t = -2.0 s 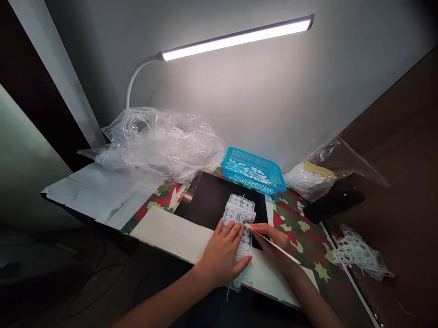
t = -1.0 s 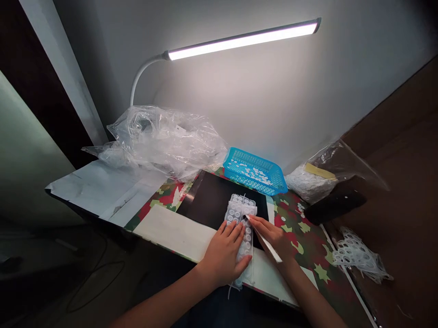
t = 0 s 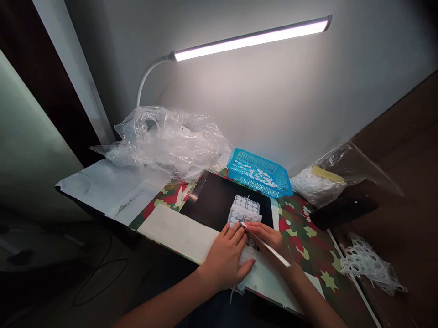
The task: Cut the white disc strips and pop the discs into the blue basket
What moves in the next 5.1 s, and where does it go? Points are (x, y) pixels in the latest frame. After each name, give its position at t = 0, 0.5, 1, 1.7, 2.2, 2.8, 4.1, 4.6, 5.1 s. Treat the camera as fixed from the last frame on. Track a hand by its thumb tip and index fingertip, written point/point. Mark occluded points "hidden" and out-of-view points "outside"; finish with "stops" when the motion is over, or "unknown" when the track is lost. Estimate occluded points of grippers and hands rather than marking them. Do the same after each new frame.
thin white cutting tool: (266, 245) (268, 232) (265, 232) (261, 230) (267, 234) (258, 245) (262, 244) (286, 242) (284, 244)
white strip of discs: (243, 247) (243, 249) (243, 244) (243, 236) (243, 238) stops
left hand: (257, 262)/(250, 235) (256, 262)/(250, 234) (250, 256)/(243, 227) (247, 250)/(243, 226) (235, 242)/(242, 232) (238, 243)/(244, 233) (239, 243)/(247, 231) (243, 247)/(252, 232) (240, 248)/(252, 232)
right hand: (253, 234)/(245, 229) (252, 224)/(248, 225) (248, 225)/(244, 226) (248, 220)/(242, 220) (248, 227)/(245, 231) (245, 229)/(237, 229) (251, 230)/(244, 227) (266, 232)/(262, 235) (265, 234)/(259, 236)

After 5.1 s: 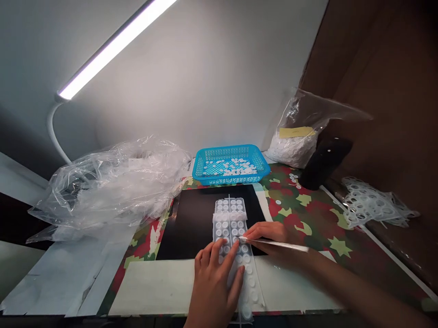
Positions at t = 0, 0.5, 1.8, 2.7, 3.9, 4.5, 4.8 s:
thin white cutting tool: (274, 243) (266, 246) (273, 262) (288, 260) (287, 245) (277, 258) (275, 263)
left hand: (235, 268)/(240, 243) (236, 267)/(239, 243) (241, 275)/(254, 253) (248, 273)/(253, 250) (249, 275)/(253, 250) (244, 271)/(248, 250) (244, 271)/(248, 249)
right hand: (251, 242)/(247, 245) (249, 235)/(239, 234) (255, 238)/(247, 240) (263, 247)/(253, 249) (260, 242)/(256, 243) (256, 250)/(247, 250) (254, 248)/(243, 248)

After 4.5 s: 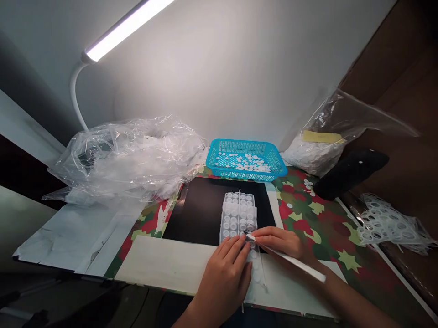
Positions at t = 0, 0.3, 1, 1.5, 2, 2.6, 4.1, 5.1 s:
thin white cutting tool: (286, 258) (284, 262) (280, 245) (273, 267) (274, 258) (269, 255) (260, 255) (258, 263)
left hand: (249, 264)/(255, 245) (249, 264)/(256, 244) (244, 265)/(252, 246) (237, 261)/(245, 244) (238, 263)/(245, 244) (238, 263)/(245, 242) (237, 260)/(244, 244) (234, 275)/(239, 251)
right hand: (264, 246)/(254, 245) (262, 244)/(251, 242) (254, 240)/(252, 244) (249, 248)/(244, 251) (250, 241)/(240, 243) (250, 237)/(241, 236) (244, 237)/(234, 233) (241, 241)/(234, 241)

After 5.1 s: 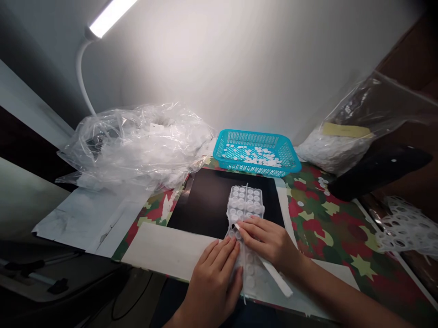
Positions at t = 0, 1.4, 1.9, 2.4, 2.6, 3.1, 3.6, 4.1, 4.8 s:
thin white cutting tool: (264, 261) (270, 257) (303, 257) (291, 267) (285, 257) (319, 265) (314, 265) (311, 263) (323, 281)
white strip of discs: (245, 246) (246, 248) (246, 247) (246, 248) (247, 250) (250, 257) (248, 251) stops
left hand: (237, 269)/(243, 246) (247, 263)/(248, 237) (254, 268)/(264, 243) (256, 269)/(264, 243) (256, 270)/(263, 244) (270, 288)/(268, 247) (277, 285)/(267, 248) (275, 288)/(267, 247) (272, 289)/(270, 250)
right hand: (247, 236)/(239, 236) (255, 235)/(246, 232) (273, 243)/(268, 242) (271, 244)/(257, 238) (269, 236)/(256, 230) (286, 248)/(282, 247) (282, 246)/(275, 246) (282, 242)/(275, 240) (287, 258)/(279, 258)

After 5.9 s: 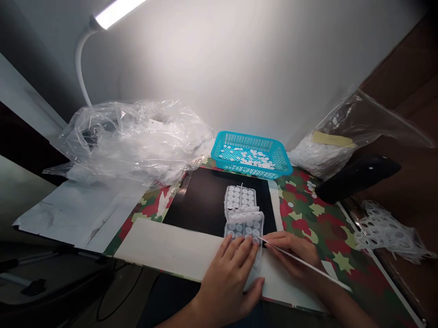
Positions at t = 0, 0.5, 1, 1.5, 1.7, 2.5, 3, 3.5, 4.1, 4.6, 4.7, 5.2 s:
thin white cutting tool: (306, 264) (297, 267) (296, 258) (287, 252) (286, 257) (280, 251) (272, 261) (278, 239) (278, 254) (278, 255) (278, 254) (273, 247)
left hand: (262, 280)/(262, 245) (261, 279)/(261, 247) (261, 280)/(261, 247) (252, 275)/(253, 246) (252, 273)/(252, 244) (253, 274)/(252, 246) (253, 275)/(253, 246) (260, 276)/(252, 238) (253, 284)/(248, 245) unknown
right hand: (275, 248)/(269, 246) (274, 254)/(260, 246) (273, 241)/(265, 240) (261, 246)/(254, 244) (263, 248)/(252, 243) (256, 245)/(250, 244) (254, 242)/(240, 235) (256, 233)/(251, 233) (257, 246)/(247, 242) (257, 246)/(246, 242) (256, 247)/(245, 241) (252, 235)/(243, 232)

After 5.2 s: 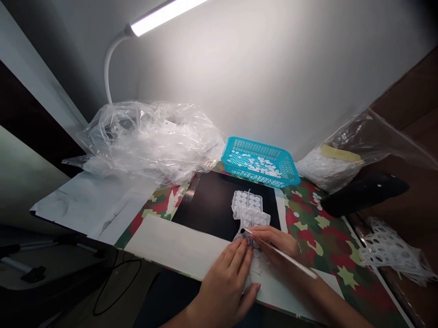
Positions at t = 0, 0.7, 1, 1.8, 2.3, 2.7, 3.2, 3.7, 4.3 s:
thin white cutting tool: (281, 254) (294, 267) (283, 270) (307, 269) (298, 260) (320, 269) (314, 279) (297, 261) (322, 272)
left hand: (258, 286)/(255, 249) (258, 286)/(256, 249) (259, 286)/(258, 250) (272, 283)/(260, 245) (271, 280)/(261, 245) (281, 285)/(266, 245) (280, 283)/(267, 245) (273, 276)/(264, 244) (282, 295)/(269, 250)
right hand: (260, 240)/(252, 237) (269, 252)/(260, 250) (267, 249)/(254, 241) (283, 258)/(274, 254) (276, 245)/(266, 241) (288, 255)/(284, 252) (290, 265)/(278, 256) (278, 242)/(266, 234) (288, 254)/(287, 252)

